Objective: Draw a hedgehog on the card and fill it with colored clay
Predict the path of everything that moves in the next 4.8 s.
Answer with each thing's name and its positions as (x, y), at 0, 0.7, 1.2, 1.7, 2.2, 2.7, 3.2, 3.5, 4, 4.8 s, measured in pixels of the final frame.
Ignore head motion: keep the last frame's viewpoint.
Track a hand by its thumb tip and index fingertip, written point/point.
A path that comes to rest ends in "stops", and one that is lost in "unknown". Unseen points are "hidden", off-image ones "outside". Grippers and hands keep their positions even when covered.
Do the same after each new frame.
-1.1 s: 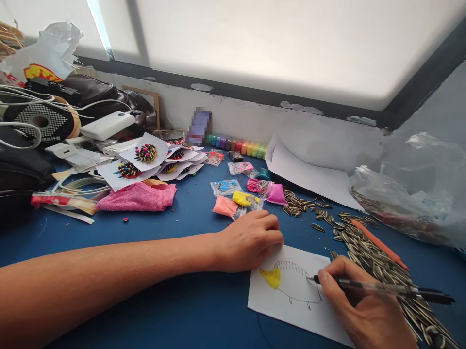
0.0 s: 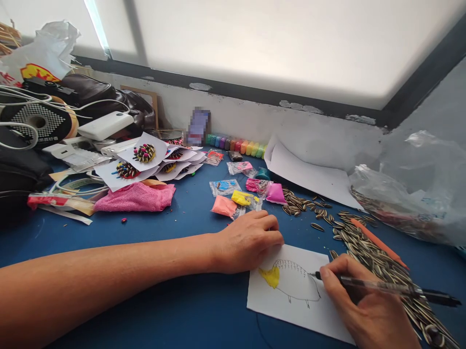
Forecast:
black pen: (384, 287) (383, 287) (383, 287) (387, 286) (403, 303) (393, 301) (394, 301) (394, 302) (396, 303) (403, 310)
right hand: (321, 267)/(326, 288) (322, 267)/(329, 292) (322, 268)/(330, 292) (326, 267)/(333, 294) (334, 275)/(338, 300) (325, 273)/(329, 296) (326, 274)/(330, 296) (325, 274)/(330, 297) (328, 276)/(333, 299) (329, 276)/(334, 299)

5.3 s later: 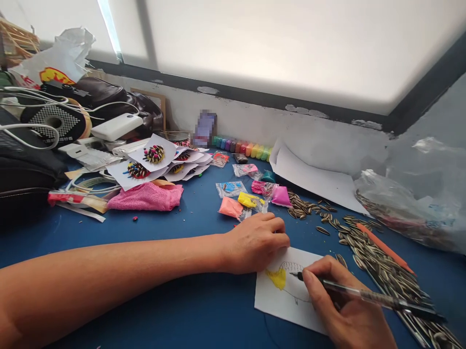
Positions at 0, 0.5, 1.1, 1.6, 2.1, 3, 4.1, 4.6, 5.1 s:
black pen: (367, 297) (355, 297) (357, 298) (363, 298) (360, 296) (366, 297) (370, 297) (371, 298) (379, 297)
right hand: (305, 272)/(307, 291) (299, 274)/(300, 289) (299, 274)/(302, 291) (303, 272)/(304, 289) (303, 272)/(304, 288) (304, 273)/(305, 286) (308, 271)/(309, 286) (308, 274)/(310, 289) (314, 272)/(317, 289)

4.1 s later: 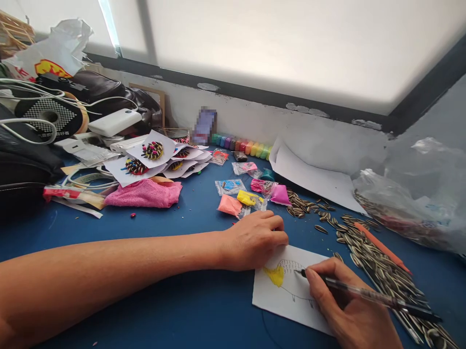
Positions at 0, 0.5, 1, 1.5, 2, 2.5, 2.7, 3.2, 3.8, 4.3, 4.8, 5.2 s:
black pen: (368, 295) (368, 296) (377, 295) (371, 293) (379, 295) (377, 294) (377, 294) (376, 293) (383, 297) (383, 298) stops
right hand: (306, 269)/(307, 283) (307, 272)/(308, 286) (312, 270)/(315, 286) (310, 270)/(313, 285) (315, 271)/(318, 290) (314, 272)/(315, 286) (315, 271)/(316, 286) (316, 271)/(319, 290) (319, 271)/(322, 289) (320, 271)/(323, 292) (323, 272)/(327, 293) (322, 272)/(327, 294)

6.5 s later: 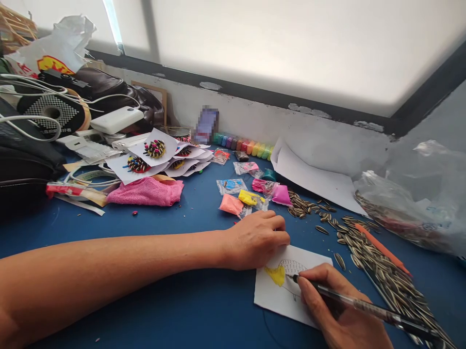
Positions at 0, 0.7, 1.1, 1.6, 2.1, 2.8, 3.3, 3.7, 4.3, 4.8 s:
black pen: (364, 306) (365, 308) (368, 306) (366, 306) (375, 308) (371, 306) (375, 304) (375, 304) (381, 301) (378, 300)
right hand: (298, 277)/(297, 287) (302, 278)/(303, 293) (305, 277)/(304, 291) (303, 277)/(303, 290) (309, 278)/(309, 293) (308, 276)/(309, 294) (313, 275)/(311, 291) (312, 276)/(313, 295) (317, 274)/(318, 292) (316, 274)/(318, 293)

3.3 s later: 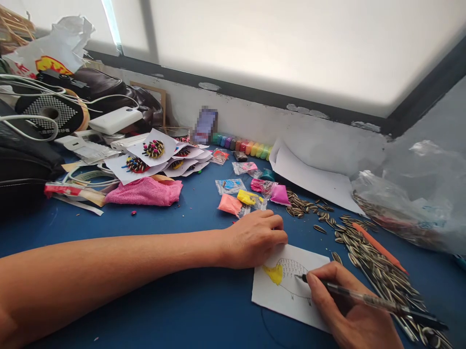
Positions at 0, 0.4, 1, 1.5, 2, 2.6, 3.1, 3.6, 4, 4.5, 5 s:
black pen: (371, 302) (371, 302) (377, 298) (374, 298) (377, 296) (377, 300) (382, 299) (365, 293) (362, 291) (361, 292) (374, 294)
white card with hedgehog drawing: (300, 286) (300, 286) (300, 286) (300, 286) (300, 285) (292, 281) (287, 272) stops
left hand: (274, 241)/(280, 247) (274, 241)/(279, 247) (274, 240)/(280, 247) (274, 240)/(280, 247) (279, 241)/(282, 242) (276, 238)/(272, 241) (274, 231)/(271, 235) stops
right hand: (310, 273)/(309, 290) (309, 274)/(310, 293) (314, 272)/(316, 291) (313, 273)/(315, 291) (315, 271)/(317, 291) (312, 270)/(312, 283) (314, 269)/(314, 276) (305, 267)/(306, 279) (306, 266)/(305, 279) (305, 269)/(305, 280) (310, 269)/(312, 280)

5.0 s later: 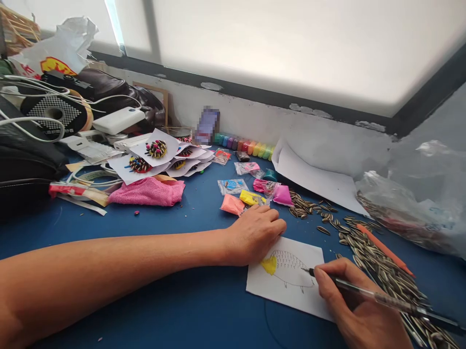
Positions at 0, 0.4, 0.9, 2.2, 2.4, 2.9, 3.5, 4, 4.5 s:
black pen: (381, 298) (371, 296) (373, 297) (388, 297) (385, 296) (381, 296) (387, 295) stops
right hand: (315, 271)/(316, 282) (311, 270)/(311, 282) (310, 271)/(312, 286) (318, 269)/(320, 284) (318, 271)/(320, 285) (316, 269)/(318, 286) (321, 271)/(324, 289) (321, 270)/(324, 290) (322, 269)/(328, 291)

